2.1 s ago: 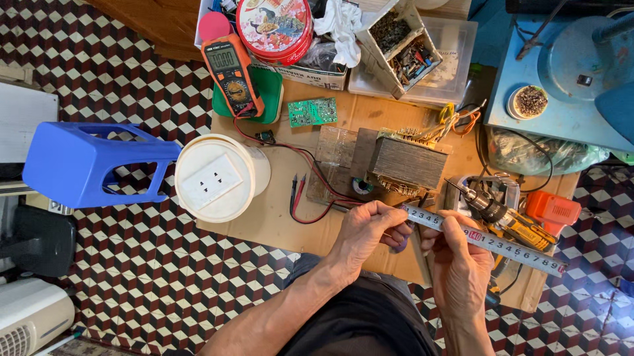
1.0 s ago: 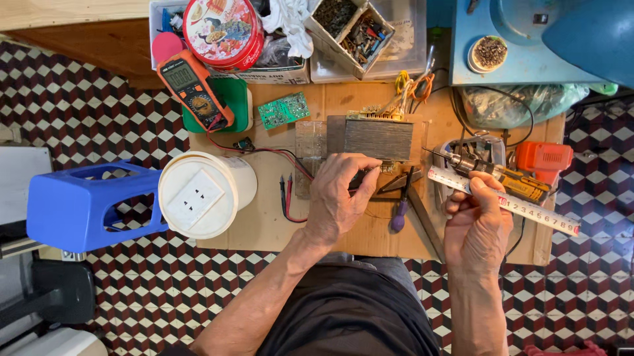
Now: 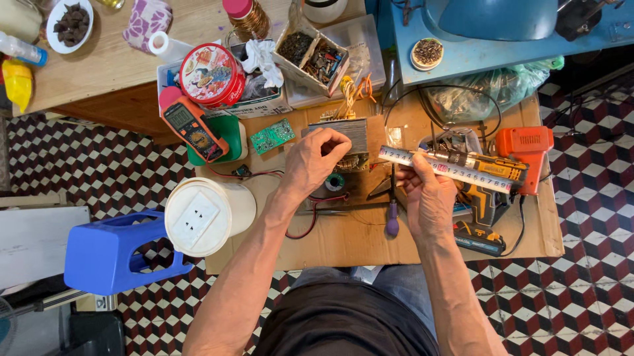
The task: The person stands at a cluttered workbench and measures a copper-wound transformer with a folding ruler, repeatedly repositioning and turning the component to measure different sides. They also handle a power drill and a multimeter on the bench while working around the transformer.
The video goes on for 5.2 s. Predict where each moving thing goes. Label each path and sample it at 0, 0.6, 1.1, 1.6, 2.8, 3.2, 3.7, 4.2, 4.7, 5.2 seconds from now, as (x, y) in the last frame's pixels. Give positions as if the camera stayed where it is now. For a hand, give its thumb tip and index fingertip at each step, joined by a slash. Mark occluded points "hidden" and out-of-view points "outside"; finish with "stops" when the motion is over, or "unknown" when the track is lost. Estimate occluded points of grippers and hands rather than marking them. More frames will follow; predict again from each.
white measuring tape strip (ruler): (446, 170) (447, 161) (433, 146) (430, 144) (445, 161) (451, 156) (430, 153) (386, 134) (436, 124) (415, 132)
copper-wound transformer: (343, 140) (343, 140) (343, 140) (343, 140) (343, 140) (343, 140) (338, 139) (328, 142) (357, 129) (354, 134)
left hand: (348, 146)/(344, 144) (352, 145)/(334, 146) (341, 141)/(327, 147) (340, 142)/(326, 149) (344, 137)/(329, 142) (357, 134)/(285, 118) (355, 143)/(292, 105) (335, 139)/(285, 115) (351, 126)/(323, 109) (344, 132)/(321, 122)
right hand: (420, 157)/(416, 154) (421, 158)/(411, 159) (408, 143)/(397, 144) (404, 141)/(393, 143) (419, 159)/(409, 160) (425, 154)/(414, 156) (406, 160)/(399, 161) (382, 158)/(370, 152) (411, 141)/(402, 133) (393, 141)/(384, 139)

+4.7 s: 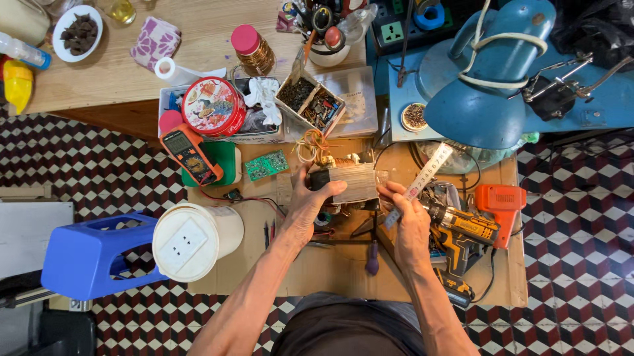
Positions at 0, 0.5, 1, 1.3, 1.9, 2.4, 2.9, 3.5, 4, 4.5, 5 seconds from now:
white measuring tape strip (ruler): (419, 184) (399, 192) (406, 185) (393, 184) (430, 191) (404, 176) (406, 162) stops
copper-wound transformer: (347, 184) (345, 185) (351, 181) (343, 183) (338, 179) (334, 180) stops
left hand: (341, 185)/(317, 158) (335, 187)/(315, 166) (330, 189)/(318, 166) (317, 195)/(312, 179) (341, 191)/(312, 178) (338, 191)/(309, 172) stops
right hand: (396, 197)/(388, 186) (378, 199)/(371, 192) (387, 196)/(379, 189) (374, 198)/(371, 193) (399, 194)/(387, 197) (381, 175)/(378, 173) (378, 168)/(372, 168) stops

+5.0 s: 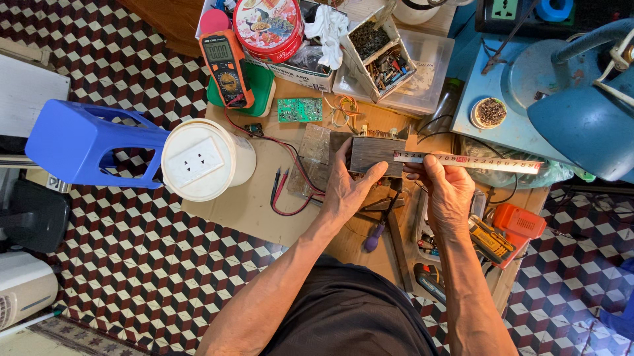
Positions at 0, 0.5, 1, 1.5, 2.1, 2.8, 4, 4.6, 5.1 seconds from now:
white measuring tape strip (ruler): (466, 162) (466, 162) (462, 164) (462, 167) (459, 166) (457, 165) (457, 165) (471, 304) (433, 296)
left hand: (383, 167)/(352, 140) (382, 167)/(351, 140) (385, 162)/(349, 140) (387, 162)/(350, 143) (387, 162)/(353, 138) (388, 161)/(358, 144) (387, 157)/(366, 140) stops
right hand: (431, 159)/(422, 159) (431, 160)/(425, 155) (430, 161)/(424, 156) (429, 164)/(425, 156) (429, 162)/(422, 157) (427, 162)/(420, 157) (428, 160)/(417, 158) (451, 279)/(441, 272) (413, 274)/(403, 268)

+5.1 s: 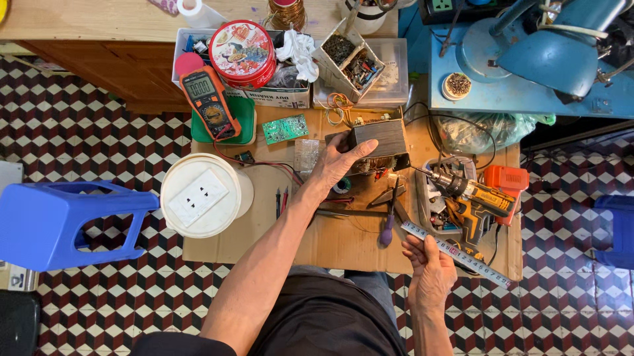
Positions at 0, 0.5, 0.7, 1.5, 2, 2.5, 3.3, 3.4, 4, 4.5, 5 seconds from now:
white measuring tape strip (ruler): (456, 254) (450, 259) (447, 259) (478, 171) (408, 197) (407, 194) (469, 189) (469, 193) (472, 231) (459, 257) (459, 250)
left hand: (372, 147)/(356, 135) (373, 147)/(354, 134) (372, 148)/(353, 134) (372, 157)/(348, 135) (353, 169)/(338, 137) (350, 172)/(342, 135) (381, 173)/(384, 146) (380, 174)/(384, 147) (375, 171)/(383, 157) (373, 175)/(384, 164) (376, 171)/(387, 160)
right hand: (432, 240)/(419, 239) (420, 240)/(416, 230) (417, 239)/(412, 229) (431, 155)/(428, 147) (398, 179)/(396, 146) (391, 180)/(387, 145) (438, 166)/(436, 149) (437, 171)/(435, 155) (442, 206)/(435, 194) (432, 229)/(425, 215) (426, 225)/(417, 214)

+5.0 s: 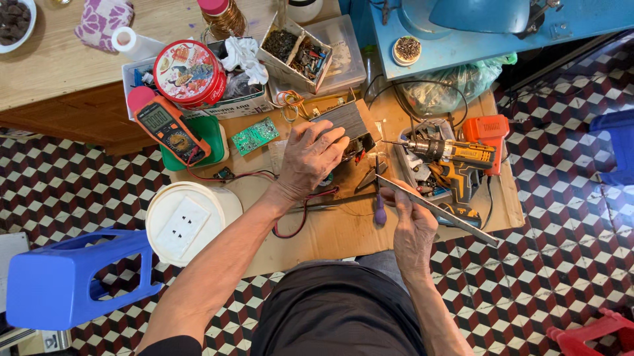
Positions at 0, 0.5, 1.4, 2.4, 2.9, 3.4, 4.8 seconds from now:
white measuring tape strip (ruler): (437, 210) (448, 182) (426, 125) (434, 131) (425, 130) (435, 116) (400, 99)
copper-wound transformer: (342, 127) (338, 125) (342, 128) (344, 139) (337, 136) stops
left hand: (340, 152)/(345, 138) (330, 173)/(299, 126) (332, 160)/(315, 121) (336, 107)/(330, 116) (337, 103)/(329, 127) (336, 103)/(330, 126) (337, 105)/(334, 121)
right hand: (400, 194)/(390, 184) (406, 173)/(393, 174) (395, 114)/(381, 118) (403, 117)/(386, 120) (394, 120)/(380, 122) (399, 117)/(387, 122) (370, 125)/(372, 121)

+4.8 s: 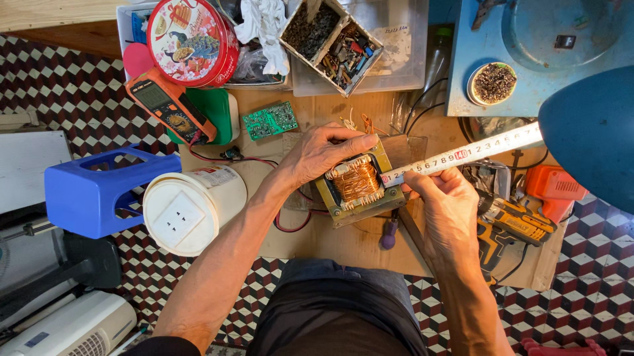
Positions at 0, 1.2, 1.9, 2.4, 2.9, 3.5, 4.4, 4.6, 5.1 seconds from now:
white measuring tape strip (ruler): (463, 155) (462, 152) (463, 153) (464, 152) (468, 148) (447, 208) (389, 239) (368, 240) (360, 244)
copper-wound transformer: (358, 182) (357, 181) (359, 181) (359, 179) (360, 175) (364, 165) (368, 150) stops
left hand: (370, 145)/(366, 147) (371, 145)/(366, 146) (372, 145)/(367, 146) (372, 144)/(368, 146) (370, 139)/(361, 151) (335, 120)/(341, 114) (332, 181)/(328, 137) (332, 179)/(332, 139) (332, 179)/(335, 139)
right hand: (408, 176)/(413, 172) (407, 174)/(413, 168) (410, 175)/(415, 169) (410, 174)/(414, 170) (419, 169)/(421, 166) (425, 244)/(424, 233) (380, 282)/(379, 269) (370, 283)/(370, 271) (358, 288)/(356, 278)

